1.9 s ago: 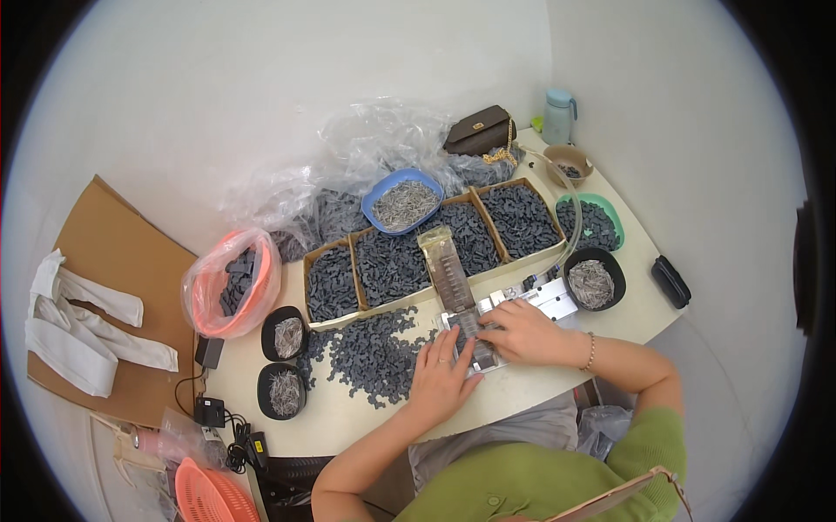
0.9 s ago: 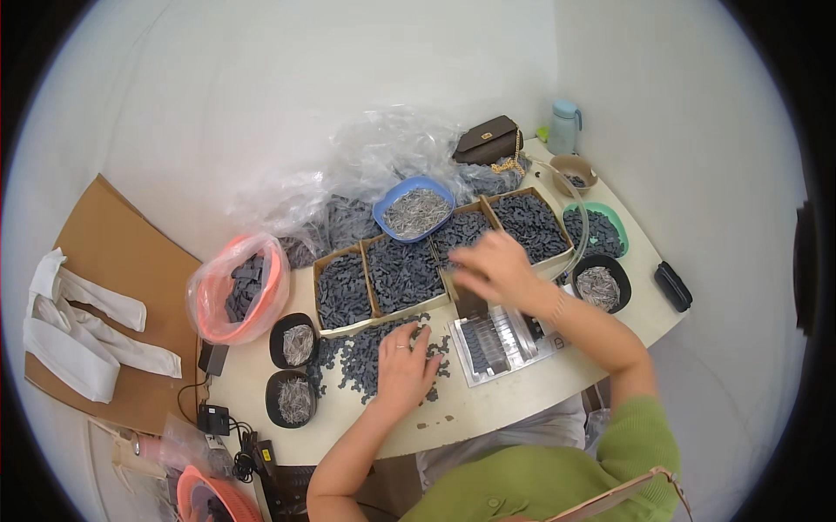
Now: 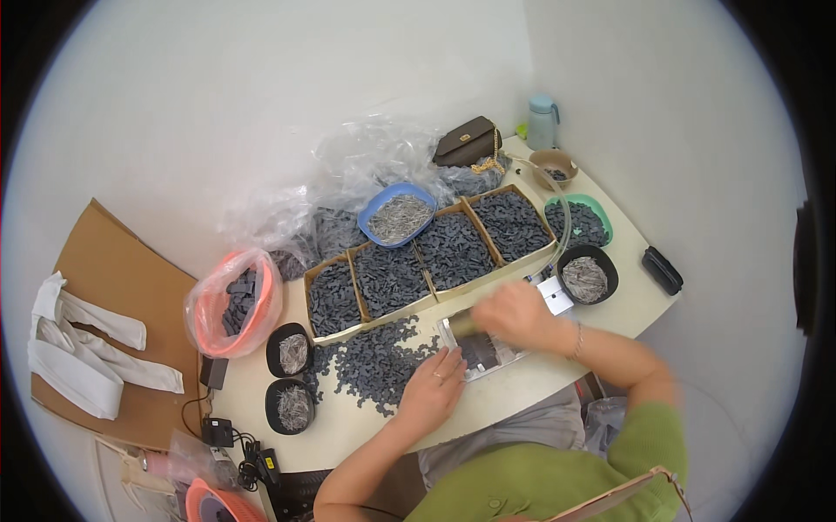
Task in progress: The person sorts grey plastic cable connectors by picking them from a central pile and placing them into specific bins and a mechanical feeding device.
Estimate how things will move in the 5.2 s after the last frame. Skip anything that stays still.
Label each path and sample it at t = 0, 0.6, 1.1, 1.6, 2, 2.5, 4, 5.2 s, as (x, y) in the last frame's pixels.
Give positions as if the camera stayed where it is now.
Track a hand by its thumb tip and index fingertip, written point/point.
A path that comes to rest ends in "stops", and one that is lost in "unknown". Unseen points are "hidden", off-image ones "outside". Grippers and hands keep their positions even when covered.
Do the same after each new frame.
hinged metal jig lid with taped handle: (470, 329) (444, 277) stops
assembled grey plastic link strip: (478, 351) (460, 330) (445, 311) hidden hidden hidden hidden hidden
left hand: (459, 382)/(461, 363) (448, 343)/(446, 342) (417, 331)/(427, 313) (411, 300)/(414, 286) (310, 293)/(308, 287) (338, 300)/(352, 287) (468, 379)/(476, 367) (426, 311)/(429, 300)
right hand: (484, 328)/(475, 315) (504, 230)/(495, 223) (510, 228)/(502, 219) (499, 266)/(495, 256) (495, 301)/(485, 295) (490, 324)/(480, 321) (488, 346)/(475, 339) (474, 258)/(470, 255)

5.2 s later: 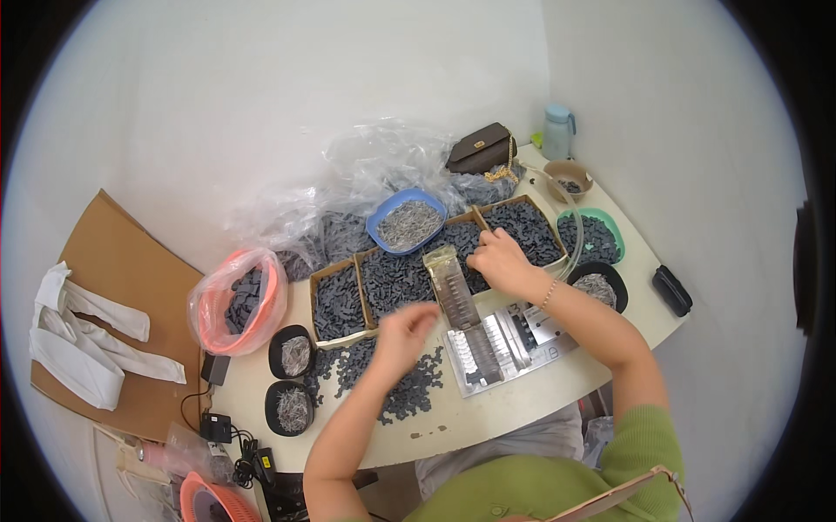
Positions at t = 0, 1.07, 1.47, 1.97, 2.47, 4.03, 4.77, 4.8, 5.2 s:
left hand: (429, 321)/(433, 310) (462, 384)/(460, 375) (455, 395)/(456, 384) (447, 393)/(448, 379) (368, 408)/(349, 387) (414, 374)/(414, 369) (404, 360)/(405, 356) (405, 358)/(405, 354) (449, 350)/(453, 342)
right hand: (480, 268)/(476, 265) (477, 375)/(476, 362) (482, 390)/(470, 361) (483, 381)/(482, 373) (484, 389)/(488, 378) (448, 383)/(443, 377) (477, 369)/(460, 362) (471, 377)/(454, 370) (448, 414)/(443, 410)

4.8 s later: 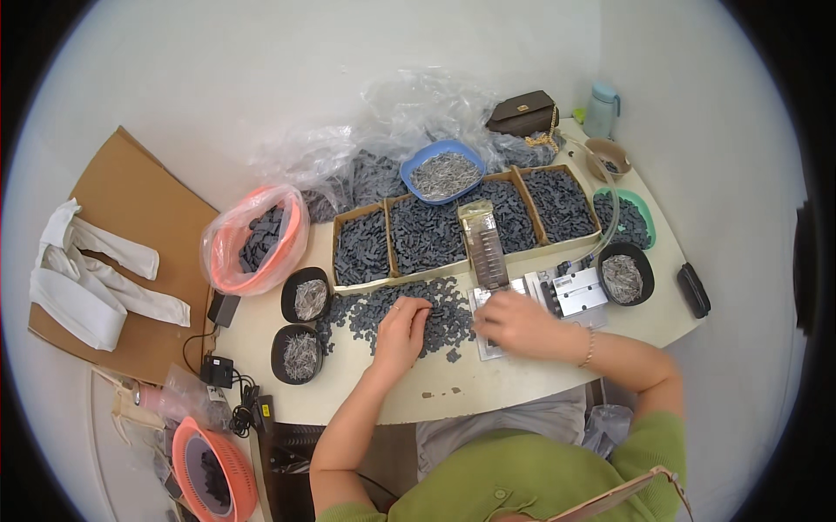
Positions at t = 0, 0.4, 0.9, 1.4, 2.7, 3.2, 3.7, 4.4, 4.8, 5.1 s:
left hand: (427, 312)/(428, 307) (473, 309)/(478, 302) (479, 341)/(491, 321) (466, 328)/(472, 311) (405, 364)/(397, 333) (300, 353)/(295, 346) (281, 354)/(276, 353) (498, 345)/(500, 334) (491, 353)/(493, 331) (478, 308)/(478, 295)
right hand: (492, 340)/(476, 331) (462, 376)/(457, 372) (504, 298)/(495, 289) (506, 316)/(485, 308) (500, 300)/(502, 291) (499, 307)/(493, 300) (536, 288)/(526, 279) (625, 276)/(625, 271) (517, 331)/(518, 327) (520, 338)/(517, 329)

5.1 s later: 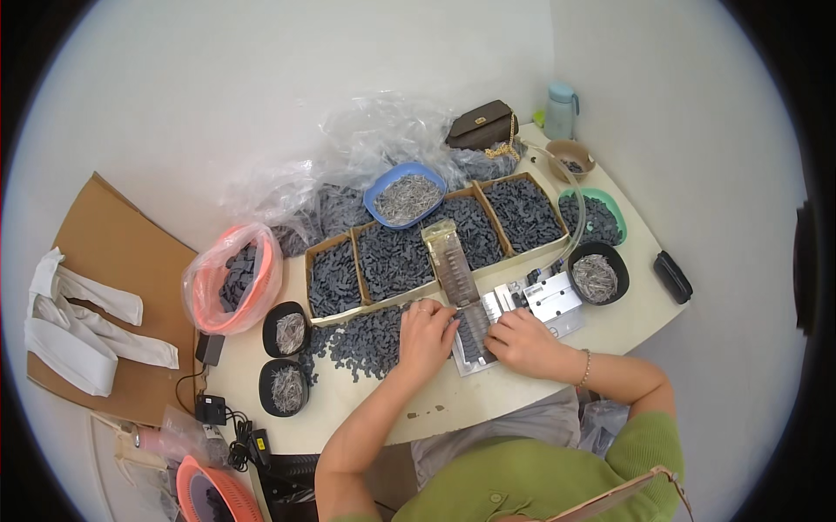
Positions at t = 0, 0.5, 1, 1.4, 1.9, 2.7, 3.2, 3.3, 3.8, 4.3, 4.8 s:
left hand: (454, 325)/(453, 313) (460, 323)/(460, 312) (292, 332)/(289, 331) (292, 336)/(293, 334) (285, 327)/(286, 327) (354, 328)/(353, 323) (473, 357)/(483, 343) (472, 359)/(484, 343) (475, 348)/(466, 313) (484, 354)/(473, 316) (492, 376)/(482, 338)
right hand: (499, 350)/(495, 342) (493, 333)/(477, 316) (443, 228)/(444, 225) (424, 197)/(421, 194) (423, 208)/(418, 203) (419, 203)/(420, 197) (450, 261)/(455, 259) (468, 303)/(472, 297) (488, 323)/(480, 310) (496, 324)/(480, 310) (499, 329)/(483, 312)

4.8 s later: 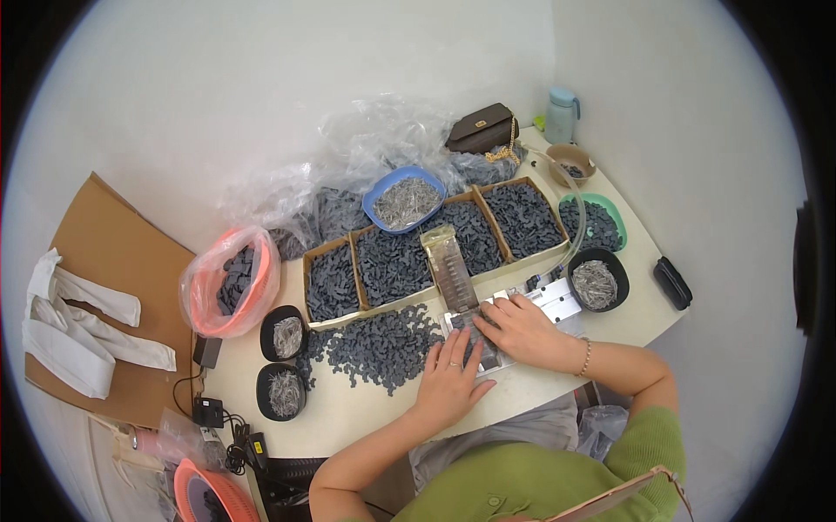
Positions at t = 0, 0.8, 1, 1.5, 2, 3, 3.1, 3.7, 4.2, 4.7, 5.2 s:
hinged metal jig lid with taped handle: (449, 269) (449, 269) (449, 269) (449, 269) (449, 269) (453, 270) (453, 270) (480, 354) (458, 286) (449, 269) (449, 269)
assembled grey plastic link strip: (478, 341) (478, 341) (478, 341) (478, 341) (478, 341) (478, 341) (478, 341) (478, 341) (478, 341) (463, 336) (230, 260)
left hand: (490, 381)/(480, 344) (497, 376)/(472, 331) (500, 383)/(474, 337) (487, 374)/(472, 334) (485, 374)/(469, 335) (475, 366)/(474, 344) (468, 359)/(466, 335) (424, 348)/(413, 325) (466, 367)/(463, 350) (465, 360)/(461, 359) (232, 261)/(224, 257)
right hand: (496, 335)/(480, 317) (497, 343)/(480, 328) (470, 266)/(460, 259) (424, 204)/(420, 201) (439, 197)/(434, 195) (439, 241)/(436, 217) (434, 244)/(432, 221) (495, 403)/(482, 385) (473, 282)/(467, 256) (524, 223)/(519, 221) (519, 235)/(514, 231)

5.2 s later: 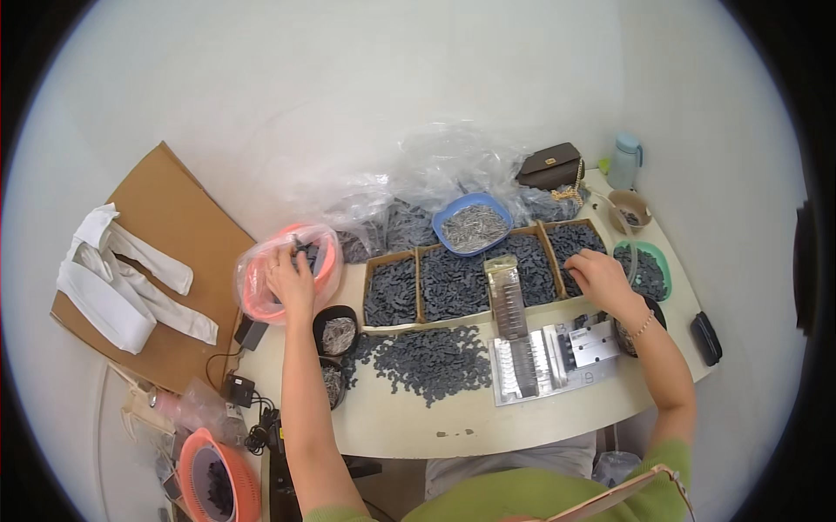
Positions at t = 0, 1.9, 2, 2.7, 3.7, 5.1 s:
left hand: (300, 253)/(292, 247) (448, 309)/(454, 303) (451, 302)/(456, 297) (500, 354)/(501, 348) (474, 370)/(473, 365) (337, 437)/(307, 400)
right hand: (575, 274)/(572, 269) (516, 391)/(512, 380) (514, 392)/(512, 381) (539, 297)/(539, 296) (520, 385)/(512, 375) (511, 349)/(507, 345)

